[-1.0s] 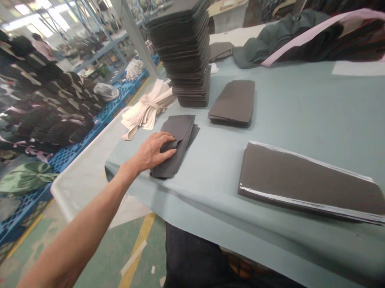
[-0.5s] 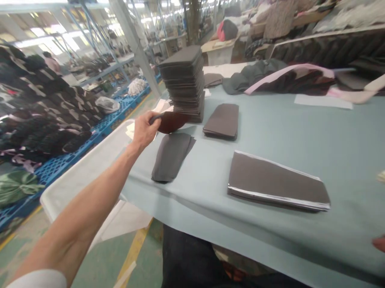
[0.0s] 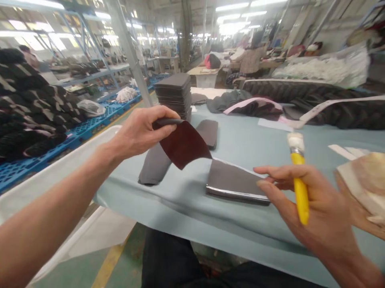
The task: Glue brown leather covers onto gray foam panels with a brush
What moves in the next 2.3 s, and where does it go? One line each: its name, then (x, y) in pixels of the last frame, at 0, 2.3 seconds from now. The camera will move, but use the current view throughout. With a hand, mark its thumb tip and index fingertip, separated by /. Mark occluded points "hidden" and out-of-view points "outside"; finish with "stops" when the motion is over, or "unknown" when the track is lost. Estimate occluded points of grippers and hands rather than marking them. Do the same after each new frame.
brown leather cover: (183, 144) (275, 149)
yellow-handled glue brush: (299, 172) (376, 166)
left hand: (172, 129)/(179, 125) (240, 154)/(231, 152)
right hand: (256, 183)/(271, 181) (305, 150)/(330, 150)

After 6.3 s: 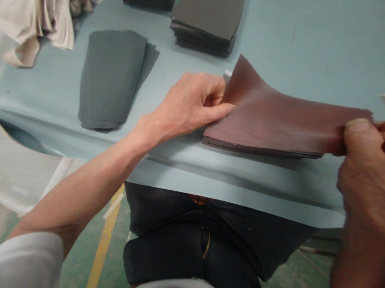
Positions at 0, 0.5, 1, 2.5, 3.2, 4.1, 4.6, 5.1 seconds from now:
brown leather cover: (286, 121) (276, 117) (276, 117) (261, 108) (262, 110) (263, 110) (268, 111) (267, 110)
yellow-handled glue brush: hidden outside outside outside outside (384, 130) outside outside
left hand: (234, 108)/(208, 111) (226, 107)/(206, 112) (223, 107)/(203, 111) (217, 100)/(197, 107) (220, 101)/(201, 108) (221, 102)/(200, 109) (225, 104)/(203, 110) (226, 105)/(202, 110)

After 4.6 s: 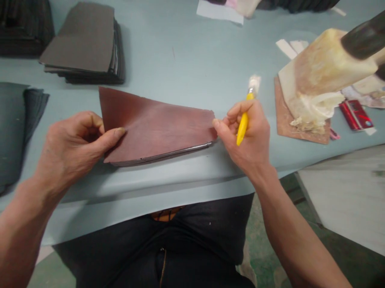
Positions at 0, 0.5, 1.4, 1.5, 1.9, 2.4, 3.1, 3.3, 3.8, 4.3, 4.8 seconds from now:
brown leather cover: (156, 128) (153, 128) (159, 131) (159, 131) (161, 131) (157, 132) (163, 131) (162, 130) (166, 130) (168, 130) (164, 130)
yellow-handled glue brush: (248, 110) (229, 105) (226, 107) (226, 108) (223, 110) (211, 116) (207, 115) (205, 115) (190, 126) (191, 125) (173, 116)
left hand: (121, 133)/(103, 144) (122, 134)/(103, 145) (121, 135)/(103, 145) (122, 135)/(104, 146) (122, 134)/(109, 126) (127, 134)/(136, 136) (159, 140)/(135, 130) (157, 139)/(133, 129) (161, 139)/(159, 136) (162, 142)/(160, 114) (164, 143)/(158, 113)
right hand: (215, 122)/(228, 117) (207, 129)/(205, 131) (194, 134)/(200, 131) (192, 135)/(200, 131) (189, 135)/(199, 133) (194, 134)/(192, 141) (191, 136)/(189, 136) (190, 134)/(190, 137) (186, 142)/(175, 141) (192, 138)/(176, 138) (161, 130)/(153, 123)

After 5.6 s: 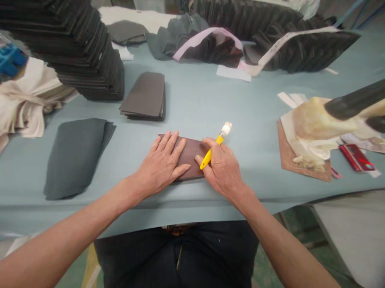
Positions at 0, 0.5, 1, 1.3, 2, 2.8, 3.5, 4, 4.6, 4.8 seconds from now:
brown leather cover: (192, 158) (187, 156) (196, 162) (191, 157) (183, 153) (182, 152) (191, 154) (192, 157) stops
yellow-handled glue brush: (216, 145) (216, 144) (215, 144) (216, 145) (202, 141) (215, 142) (214, 140) (215, 140) (210, 155) (228, 159)
left hand: (188, 165)/(184, 141) (186, 163)/(172, 137) (190, 169)/(200, 149) (192, 167)/(188, 137) (192, 163)/(169, 133) (190, 156)/(161, 130) (190, 164)/(186, 141) (192, 181)/(189, 142) stops
right hand: (199, 156)/(202, 143) (199, 156)/(202, 142) (200, 155)/(202, 142) (200, 156)/(202, 143) (191, 157)/(187, 144) (197, 152)/(203, 138) (197, 151)/(201, 138) (198, 153)/(202, 137) (192, 168)/(196, 150) (206, 167)/(214, 150)

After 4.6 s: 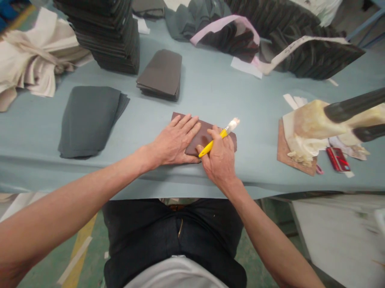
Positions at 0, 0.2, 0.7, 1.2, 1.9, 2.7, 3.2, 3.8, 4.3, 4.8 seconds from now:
yellow-handled glue brush: (220, 137) (235, 142) (255, 134) (225, 118) (226, 123) (226, 124) (227, 125) (262, 135) (254, 145) (252, 139)
left hand: (201, 159)/(200, 125) (199, 160)/(200, 124) (199, 160)/(200, 124) (200, 160)/(201, 123) (198, 162)/(198, 124) (195, 169)/(190, 135) (191, 165)/(185, 133) (187, 158)/(186, 134) (170, 131)/(160, 119) (173, 133)/(168, 129)
right hand: (201, 146)/(207, 131) (213, 147)/(223, 133) (229, 143)/(237, 125) (210, 123)/(214, 112) (211, 130)/(214, 117) (211, 128)/(216, 118) (212, 130)/(215, 120) (248, 132)/(251, 124) (240, 143)/(240, 140) (236, 138)/(238, 136)

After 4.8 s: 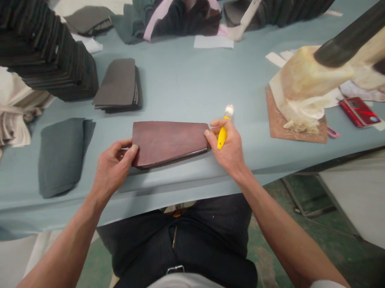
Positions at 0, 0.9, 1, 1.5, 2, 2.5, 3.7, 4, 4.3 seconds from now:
brown leather cover: (170, 142) (168, 138) (168, 138) (167, 132) (146, 122) (111, 134) hidden hidden hidden
gray foam panel: hidden hidden hidden hidden hidden hidden (105, 79) (112, 81) (113, 83)
yellow-handled glue brush: (225, 126) (218, 116) (217, 114) (209, 94) (177, 65) (151, 67) (187, 136) stops
left hand: (138, 147)/(138, 143) (140, 150)/(136, 144) (140, 149)/(137, 144) (139, 150)/(140, 145) (129, 145)/(136, 143) (74, 151)/(109, 144) (91, 62)/(102, 62) (110, 97)/(119, 93) (121, 109)/(120, 100)
right hand: (207, 131)/(210, 127) (201, 120)/(205, 116) (200, 120)/(203, 114) (191, 105)/(193, 97) (155, 85)/(158, 74) (121, 77)/(137, 69) (171, 144)/(170, 141) stops

